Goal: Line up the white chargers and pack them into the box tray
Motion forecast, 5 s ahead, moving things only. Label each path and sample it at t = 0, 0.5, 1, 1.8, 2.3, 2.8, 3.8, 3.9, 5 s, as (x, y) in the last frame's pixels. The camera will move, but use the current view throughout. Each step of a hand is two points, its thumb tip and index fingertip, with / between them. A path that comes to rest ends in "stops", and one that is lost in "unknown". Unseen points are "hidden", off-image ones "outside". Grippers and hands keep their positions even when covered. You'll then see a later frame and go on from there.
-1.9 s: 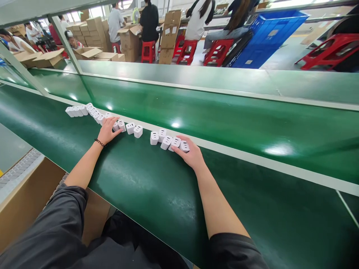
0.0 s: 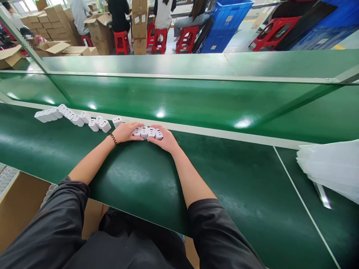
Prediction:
cluster of white chargers: (148, 133) (109, 157) (100, 161) (75, 145) (65, 135) (56, 130) (52, 128) (52, 129) (36, 127)
left hand: (142, 139)/(143, 126) (111, 158)/(114, 143) (108, 161)/(106, 146) (97, 143)/(97, 137) (81, 134)/(79, 126) (71, 132)/(59, 121) (77, 132)/(66, 129) (76, 132)/(67, 128) (87, 129)/(78, 116)
right hand: (148, 138)/(149, 128) (122, 165)/(119, 144) (116, 168)/(113, 147) (126, 159)/(118, 142) (126, 158)/(119, 145) (126, 158)/(119, 146) stops

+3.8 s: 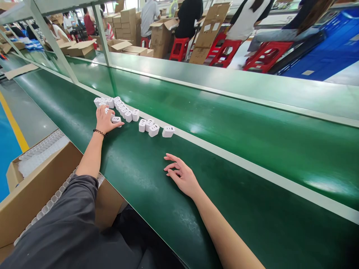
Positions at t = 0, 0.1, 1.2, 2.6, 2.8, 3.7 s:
small bunch of white chargers: (149, 127) (149, 127) (149, 127) (124, 122) (121, 122) (116, 118)
left hand: (122, 124)/(114, 117) (121, 124)/(115, 117) (135, 124)/(131, 110) (132, 128)/(129, 115) (127, 125)/(123, 113) (150, 132)/(149, 113)

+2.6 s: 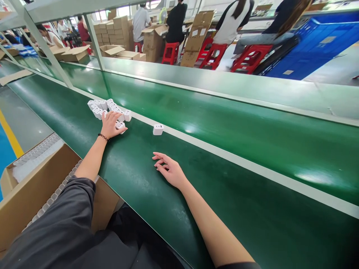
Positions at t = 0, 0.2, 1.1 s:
small bunch of white chargers: (117, 123) (114, 122) (109, 119)
left hand: (126, 128)/(122, 116) (121, 125)/(116, 114) (142, 130)/(140, 113)

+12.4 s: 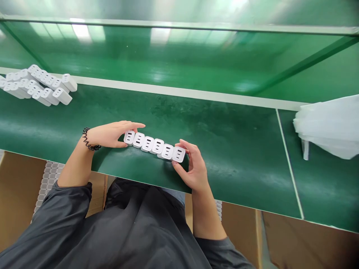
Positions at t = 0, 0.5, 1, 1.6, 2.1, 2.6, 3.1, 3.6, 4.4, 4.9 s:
left hand: (129, 145)/(144, 127) (133, 144)/(145, 131) (132, 142)/(148, 134) (125, 149)/(136, 132) (129, 150)/(141, 135) (129, 149)/(141, 135) (132, 151)/(141, 135) (139, 152)/(144, 131) (148, 154)/(153, 133) (148, 157)/(154, 135)
right hand: (173, 160)/(179, 141) (173, 159)/(177, 141) (172, 159)/(175, 142) (172, 159)/(175, 141) (172, 159)/(175, 142) (172, 160)/(175, 142) (172, 159)/(175, 142) (170, 159)/(176, 141) (168, 158)/(175, 140) (161, 160)/(169, 135)

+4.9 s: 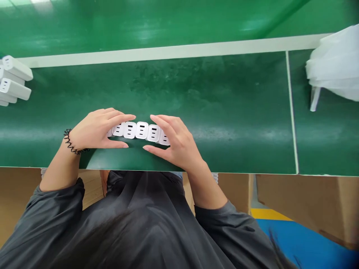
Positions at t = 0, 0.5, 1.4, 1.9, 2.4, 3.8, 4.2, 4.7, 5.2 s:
row of three white chargers: (119, 129) (117, 129) (133, 129) (148, 129) stops
row of three white chargers: (154, 133) (147, 100) (113, 79) stops
left hand: (129, 146)/(134, 118) (122, 148)/(129, 114) (123, 140)/(124, 126) (137, 142)/(141, 122) (139, 144)/(142, 122) (141, 139)/(144, 122) stops
right hand: (144, 146)/(148, 116) (132, 112)/(135, 91) (131, 139)/(123, 122) (145, 139)/(139, 122) (146, 141)/(140, 119) (146, 139)/(147, 124) stops

